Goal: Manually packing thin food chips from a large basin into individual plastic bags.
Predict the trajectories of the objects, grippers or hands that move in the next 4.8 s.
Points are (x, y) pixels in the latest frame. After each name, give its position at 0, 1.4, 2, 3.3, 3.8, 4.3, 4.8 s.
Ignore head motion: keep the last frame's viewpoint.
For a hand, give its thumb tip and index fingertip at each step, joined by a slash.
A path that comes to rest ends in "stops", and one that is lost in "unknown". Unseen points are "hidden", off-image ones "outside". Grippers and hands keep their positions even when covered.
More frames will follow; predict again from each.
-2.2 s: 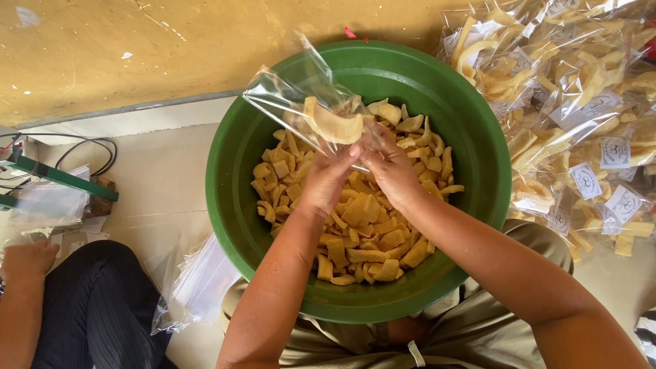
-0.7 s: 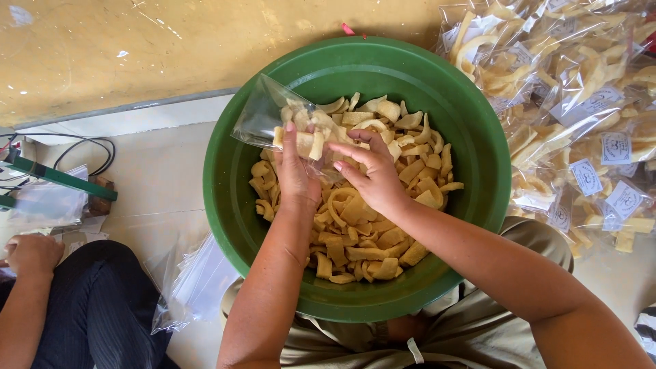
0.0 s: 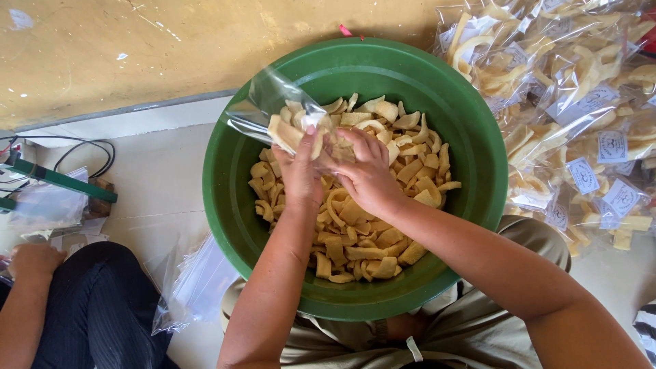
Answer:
clear plastic bag: (287, 123) (295, 136) (288, 149) (286, 150) (285, 147) (287, 148) (294, 147)
curved pale chip: hidden hidden hidden hidden hidden (395, 147) (321, 145)
left hand: (314, 124)/(281, 129) (275, 129)/(296, 127) (244, 132)/(270, 134) (247, 136)/(268, 133) (249, 137)/(269, 131) (252, 136)/(270, 133) (268, 134)/(280, 131)
right hand: (337, 170)/(321, 159) (355, 164)/(318, 140) (412, 158)/(411, 161) (427, 138)/(432, 136) (408, 151)/(416, 145) (408, 147)/(408, 142) (335, 156)/(334, 149)

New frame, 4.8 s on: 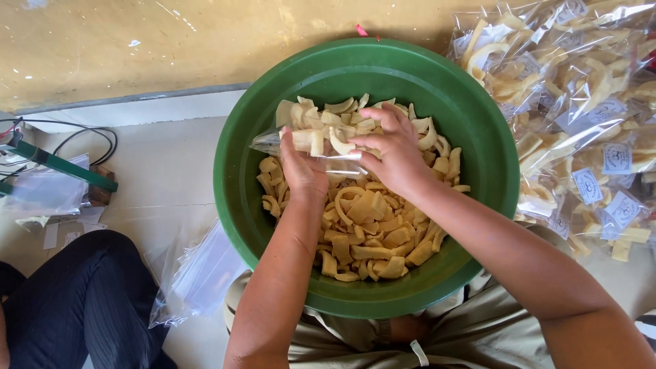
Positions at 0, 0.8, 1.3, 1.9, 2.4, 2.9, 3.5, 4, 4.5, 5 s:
clear plastic bag: (310, 144) (305, 139) (300, 140) (302, 140) (304, 141) (300, 129) (313, 130) (311, 136) stops
left hand: (284, 129)/(294, 127) (285, 126)/(286, 123) (271, 128)/(280, 120) (273, 129)/(285, 119) (279, 127)/(284, 124) (294, 127)/(284, 106) (304, 122)/(309, 121) (296, 129)/(303, 133) (295, 129)/(294, 122) (298, 131)/(287, 118)
right hand: (352, 155)/(352, 147) (351, 138)/(346, 135) (351, 148)/(339, 130) (341, 166)/(338, 154) (348, 147)/(350, 146) (348, 139)/(345, 129) (353, 134)/(353, 136) (367, 135)/(342, 123) (365, 146)/(340, 127) (363, 150)/(341, 128)

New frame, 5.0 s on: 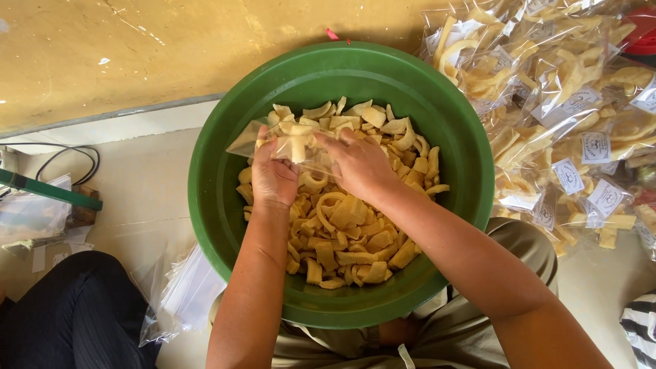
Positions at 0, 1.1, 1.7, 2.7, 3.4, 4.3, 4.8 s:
clear plastic bag: (284, 147) (276, 148) (264, 147) (272, 147) (279, 139) (294, 145) (288, 144)
curled pale chip: hidden hidden hidden (390, 148) (364, 134) (319, 153) (312, 162)
left hand: (274, 141)/(262, 128) (227, 135)/(254, 134) (209, 148)/(234, 143) (211, 146)/(238, 137) (226, 143)/(249, 138) (249, 145)/(253, 137) (249, 142)/(263, 131)
right hand: (340, 157)/(316, 136) (358, 165)/(359, 160) (362, 152)/(360, 144) (401, 144)/(406, 144) (356, 128)/(365, 130) (342, 149)/(343, 144) (326, 168)/(322, 150)

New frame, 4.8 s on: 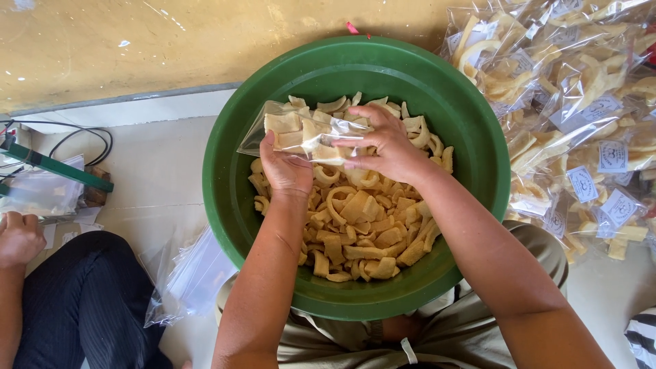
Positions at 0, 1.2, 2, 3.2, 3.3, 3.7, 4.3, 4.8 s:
clear plastic bag: (304, 134) (305, 126) (307, 131) (352, 153) (351, 147) (351, 106) (331, 87) (333, 99)
left hand: (265, 131)/(280, 121) (274, 123)/(282, 114) (271, 127)/(290, 118) (299, 127)/(307, 129) (298, 128)/(303, 134) (290, 124)/(318, 129) (290, 122)/(310, 117) (293, 122)/(298, 121)
right hand: (342, 160)/(339, 142) (343, 150)/(341, 119) (344, 143)/(341, 131) (392, 142)/(367, 136) (391, 140)/(368, 131) (390, 109)/(372, 82) (409, 100)/(401, 93) (411, 155)/(400, 139)

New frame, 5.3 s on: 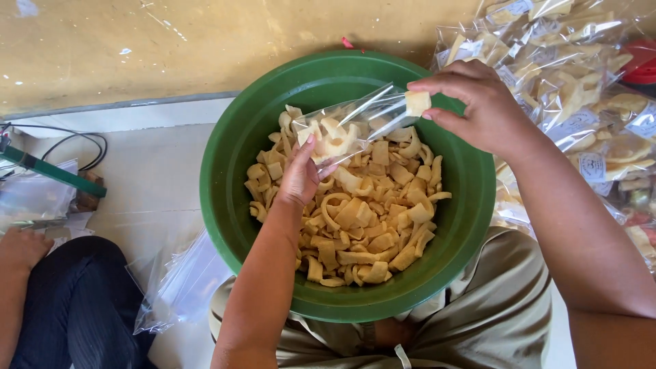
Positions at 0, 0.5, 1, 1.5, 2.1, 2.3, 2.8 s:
clear plastic bag: (351, 126) (355, 109) (349, 103) (349, 124) (373, 151) (374, 155) (378, 158)
small square chip: (417, 104) (376, 78) hidden hidden hidden hidden hidden
left hand: (311, 141)/(319, 132) (311, 139)/(322, 132) (308, 139)/(322, 133) (323, 149)/(329, 140) (336, 154)/(339, 152) (338, 155)/(342, 151) (344, 157)/(344, 153)
right hand: (428, 115)/(413, 85) (395, 82)/(369, 64) (385, 67)/(379, 63) (415, 93)/(390, 98) (405, 162)/(384, 154) (406, 170)/(389, 155) (405, 170)/(398, 161)

